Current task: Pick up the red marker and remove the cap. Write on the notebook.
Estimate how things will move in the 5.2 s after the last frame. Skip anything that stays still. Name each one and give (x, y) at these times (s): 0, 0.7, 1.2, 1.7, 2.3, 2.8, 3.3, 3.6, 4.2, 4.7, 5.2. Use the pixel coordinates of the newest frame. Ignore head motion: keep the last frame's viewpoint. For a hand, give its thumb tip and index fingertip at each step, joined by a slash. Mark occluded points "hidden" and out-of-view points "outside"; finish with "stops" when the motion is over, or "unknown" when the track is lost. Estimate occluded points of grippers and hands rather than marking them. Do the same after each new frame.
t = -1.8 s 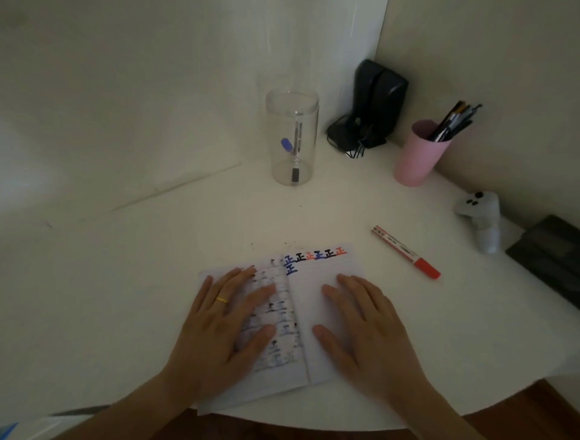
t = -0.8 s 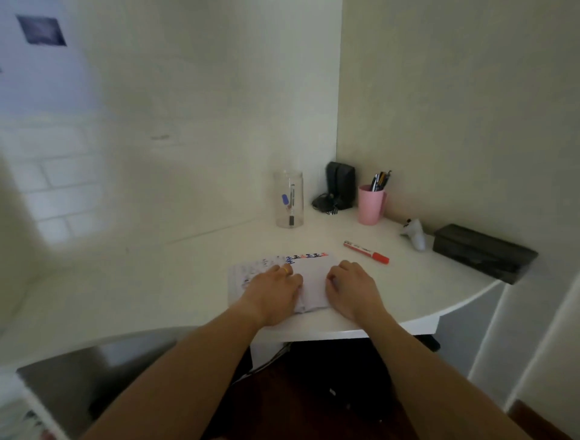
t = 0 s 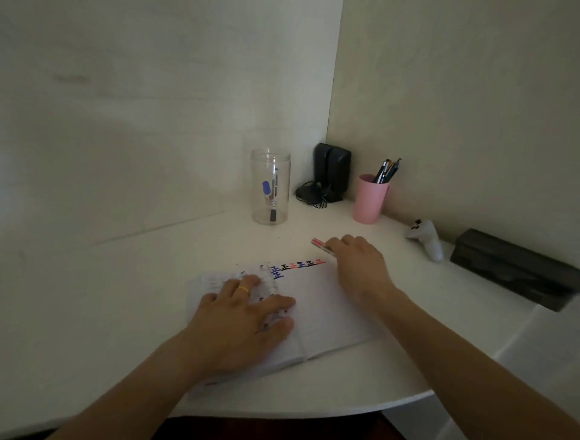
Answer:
red marker with white barrel: (324, 248) (299, 233) (300, 226) (301, 226) (342, 219) (320, 232) (317, 251) stops
red marker cap: (328, 262) (276, 253) (279, 251) (282, 248) (273, 252) (262, 252) (271, 264) stops
left hand: (290, 317)/(293, 291) (279, 244)/(278, 242) (277, 231)/(265, 259) (274, 234)/(258, 259) (264, 240)/(255, 260) (265, 247)/(265, 257) (270, 261)/(269, 270) stops
right hand: (348, 258)/(330, 242) (289, 231)/(286, 234) (290, 221)/(277, 236) (290, 218)/(278, 235) (333, 209)/(322, 221) (298, 238)/(296, 240) (298, 259)/(297, 259) stops

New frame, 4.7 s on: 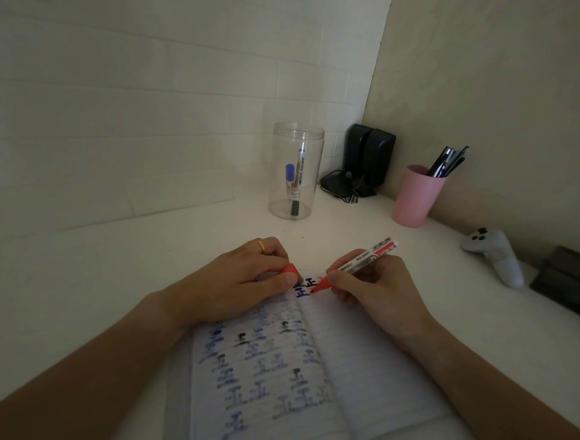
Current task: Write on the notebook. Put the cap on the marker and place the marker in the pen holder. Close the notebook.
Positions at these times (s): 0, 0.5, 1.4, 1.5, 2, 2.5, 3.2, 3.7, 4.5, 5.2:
red marker with white barrel: (355, 265) (357, 264) (351, 235) (354, 230) (347, 225) (326, 236) (331, 231) (332, 153) (281, 177) (281, 177)
red marker cap: (290, 273) (291, 273) (262, 236) (268, 232) (271, 230) (279, 236) (286, 231) (294, 165) (275, 197) (275, 197)
left hand: (296, 274)/(293, 285) (296, 274)/(295, 284) (272, 234)/(282, 225) (263, 226)/(283, 216) (267, 238)/(265, 223) (277, 240)/(281, 224) (287, 235)/(289, 221) (249, 217)/(248, 214) (241, 217)/(245, 222) (281, 341)/(267, 300)
right hand: (332, 276)/(330, 278) (335, 277)/(333, 278) (343, 223)/(344, 216) (345, 222)/(348, 220) (357, 224)/(348, 219) (334, 233)/(323, 228) (346, 227)/(333, 216) (369, 147)/(376, 135) (304, 127)/(306, 116) (364, 311)/(365, 293)

